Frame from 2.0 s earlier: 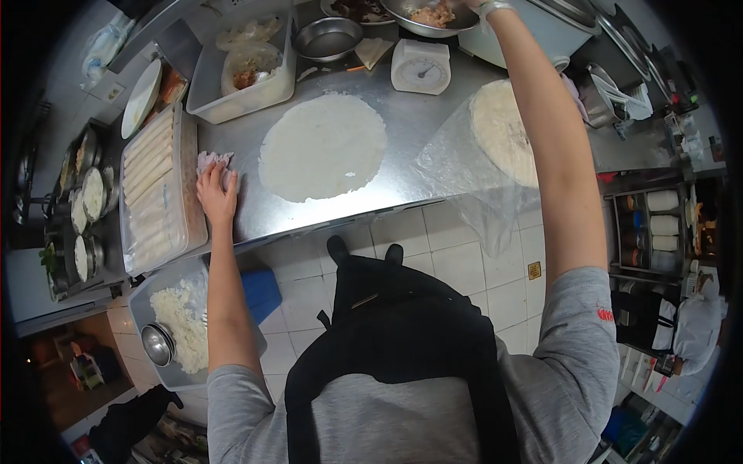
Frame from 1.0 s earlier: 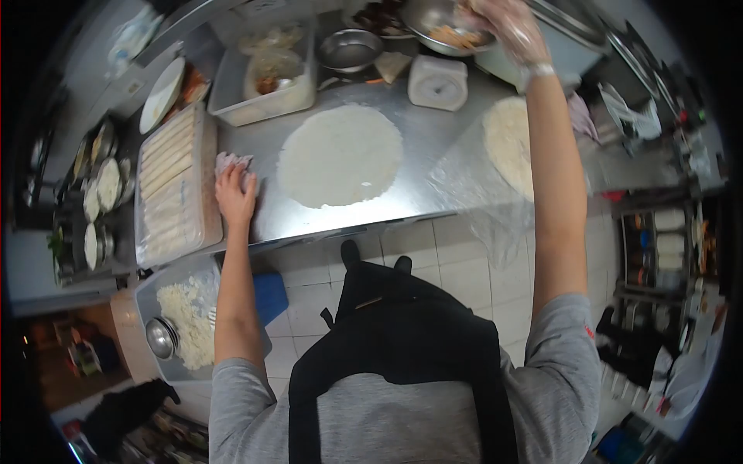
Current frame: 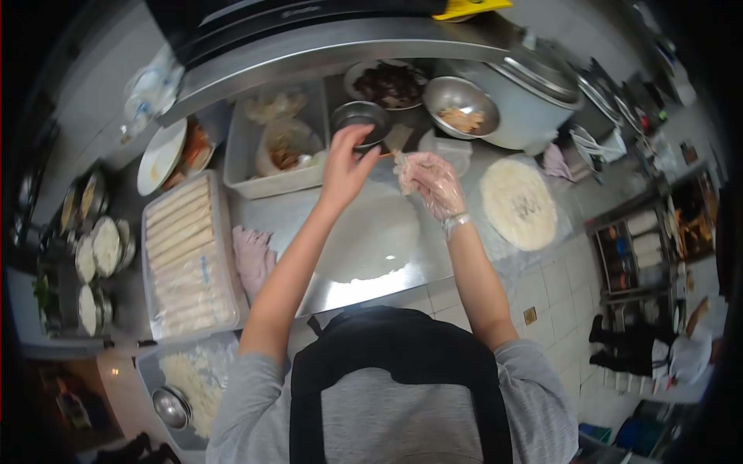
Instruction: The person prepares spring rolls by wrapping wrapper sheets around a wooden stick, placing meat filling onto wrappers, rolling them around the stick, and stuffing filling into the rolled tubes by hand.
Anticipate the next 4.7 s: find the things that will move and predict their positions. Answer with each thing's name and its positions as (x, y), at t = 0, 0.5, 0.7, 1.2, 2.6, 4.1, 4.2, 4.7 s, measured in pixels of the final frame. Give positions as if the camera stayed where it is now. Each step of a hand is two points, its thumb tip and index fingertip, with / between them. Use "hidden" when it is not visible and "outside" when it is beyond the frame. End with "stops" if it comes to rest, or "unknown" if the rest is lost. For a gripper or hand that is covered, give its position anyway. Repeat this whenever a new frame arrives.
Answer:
steel mixing bowl: (461, 107) (480, 132) (490, 144) (491, 150) (454, 102) stops
portion of meat filling: (461, 118) (475, 135) (476, 133) (488, 132) (379, 220) (356, 232) (356, 233) (350, 237)
left hand: (379, 149)/(370, 126) (456, 141)/(449, 124) (460, 161)/(454, 146) (464, 163)/(458, 144) (333, 199)/(329, 192) (338, 278)/(331, 268) (338, 279)/(331, 268) (380, 294)/(371, 273)
right hand: (411, 161)/(406, 158) (512, 145)/(513, 134) (455, 143)/(460, 131) (486, 129)/(492, 119) (368, 224)/(367, 215) (363, 248)/(349, 220) (360, 248)/(349, 221) (350, 248)/(338, 229)

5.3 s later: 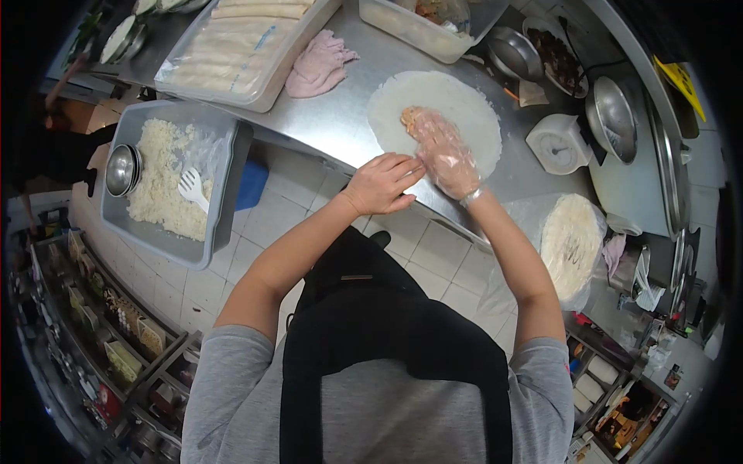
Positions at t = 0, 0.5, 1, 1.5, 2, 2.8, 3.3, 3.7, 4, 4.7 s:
portion of meat filling: (412, 119) (417, 120) (409, 116) (408, 115) (397, 113) (397, 107) (408, 115) (400, 111) (419, 121) (417, 119)
left hand: (411, 193)/(424, 165) (405, 170)/(409, 146) (391, 139)/(385, 132) (388, 141)/(383, 134) (385, 142)/(382, 135) (376, 151)/(381, 134) (396, 170)/(408, 155) (397, 177)/(410, 161) (390, 158)/(403, 141) (395, 168)/(404, 152)
right hand: (424, 147)/(420, 117) (418, 136)/(430, 113) (402, 119)/(407, 100) (421, 147)/(414, 110) (405, 118)/(398, 104) (391, 111)/(399, 97) (412, 124)/(416, 103) (398, 114)/(403, 95) (431, 114)/(442, 90) (419, 134)/(425, 110)

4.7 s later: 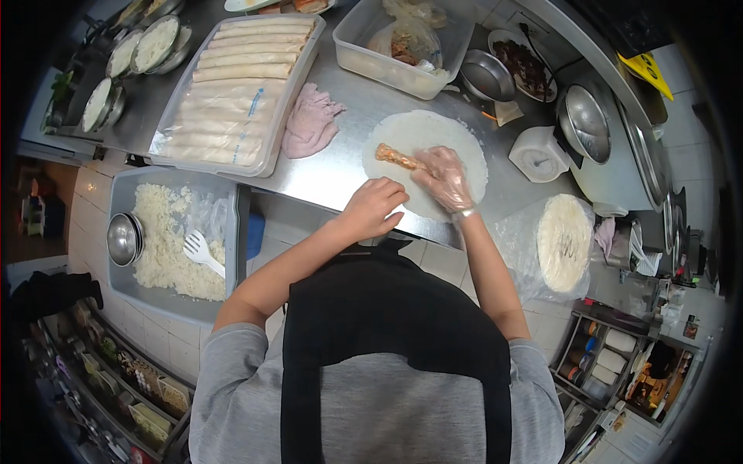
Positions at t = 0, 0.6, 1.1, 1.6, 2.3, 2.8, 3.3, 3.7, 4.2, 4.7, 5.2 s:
portion of meat filling: (410, 162) (414, 163) (416, 165) (417, 165) (417, 165) (418, 166) (418, 165) (420, 168) (422, 168) (425, 169) (428, 170)
left hand: (400, 213)/(406, 197) (409, 215)/(414, 201) (417, 220)/(426, 205) stops
right hand: (414, 176)/(416, 152) (421, 172)/(422, 155) (434, 179)/(436, 157) (428, 178)/(435, 153) (431, 177)/(437, 163) (442, 180)/(447, 158) (429, 178)/(433, 158) (447, 181)/(448, 165) (455, 187)/(458, 166) (452, 186)/(456, 167) (465, 185)/(470, 168)

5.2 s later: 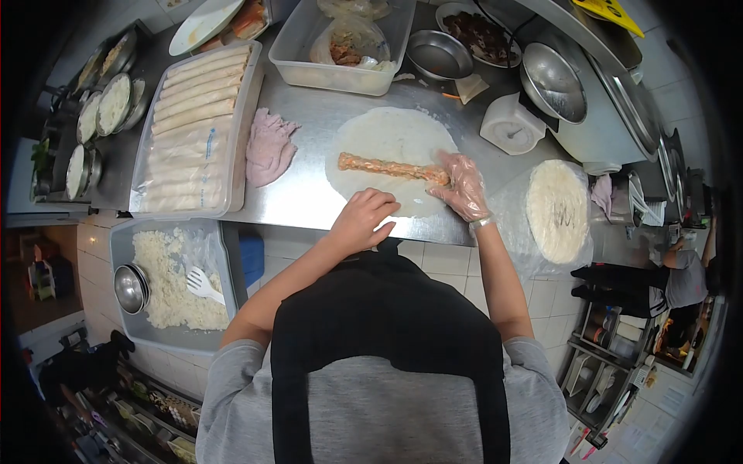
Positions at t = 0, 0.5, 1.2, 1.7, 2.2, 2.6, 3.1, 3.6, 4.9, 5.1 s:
left hand: (392, 221)/(398, 204) (392, 221)/(396, 204) (370, 219)/(369, 199) (345, 206)/(343, 191) stops
right hand: (435, 176)/(436, 156) (427, 184)/(431, 155) (349, 168)/(347, 148) (352, 165)/(356, 152) (403, 171)/(406, 161) (370, 169)/(368, 153) (401, 144)/(408, 129) (410, 179)/(412, 157) (420, 180)/(426, 154) (435, 187)/(445, 159)

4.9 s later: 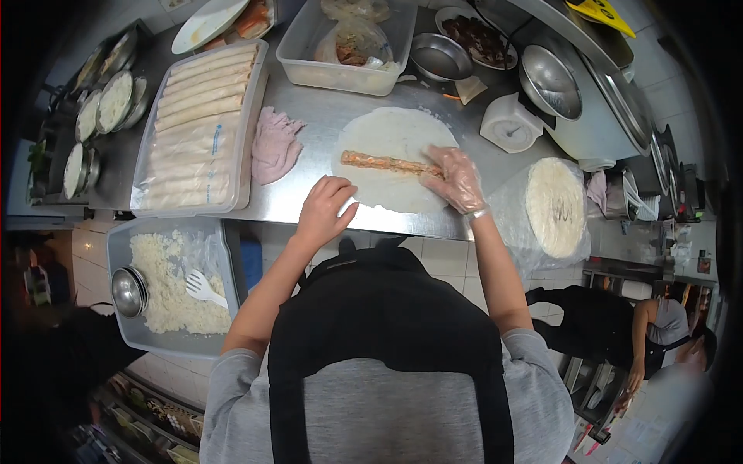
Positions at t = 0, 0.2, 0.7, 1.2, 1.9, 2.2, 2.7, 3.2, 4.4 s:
left hand: (354, 201)/(353, 187) (354, 201)/(354, 187) (354, 201)/(354, 186) (356, 200)/(355, 186) (356, 201)/(356, 186) (360, 211)/(363, 195) (359, 212)/(358, 197) (365, 211)/(367, 194) (395, 145)/(389, 142)
right hand: (425, 177)/(431, 151) (440, 184)/(449, 156) (438, 174)/(443, 155) (440, 173)/(440, 153) (449, 182)/(451, 158) (413, 172)/(411, 149) (373, 166)/(375, 154) (387, 146)/(400, 121) (445, 172)/(450, 153)

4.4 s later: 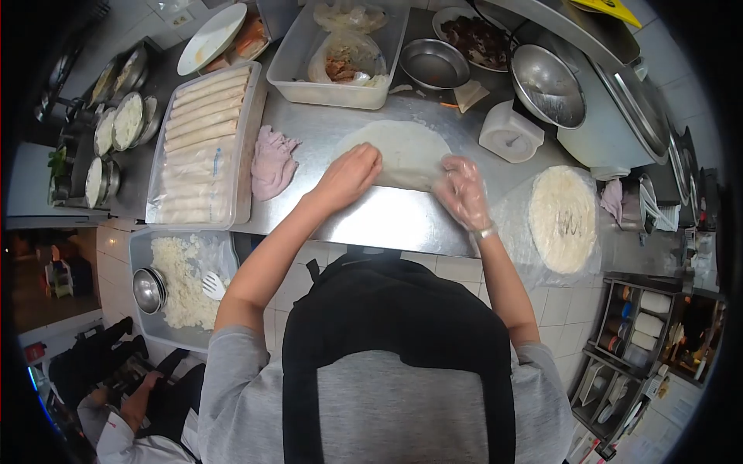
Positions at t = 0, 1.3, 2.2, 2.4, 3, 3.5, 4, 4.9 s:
round spring roll wrapper: (395, 160) (399, 157) (391, 155) (386, 160) (374, 159) (377, 162) (383, 163) (389, 163)
left hand: (379, 164)/(373, 160) (401, 174)/(400, 156) (439, 185)/(436, 166) (409, 180)/(400, 161) (350, 173)/(345, 155) (358, 177)/(352, 161) (371, 178)/(366, 162) (395, 180)/(391, 165)
right hand: (436, 187)/(441, 167) (407, 127)/(424, 130) (403, 132)/(416, 133) (378, 129)/(393, 127) (365, 128)/(385, 125) (370, 128)/(380, 127) (370, 127)/(381, 127) (366, 124)/(386, 129)

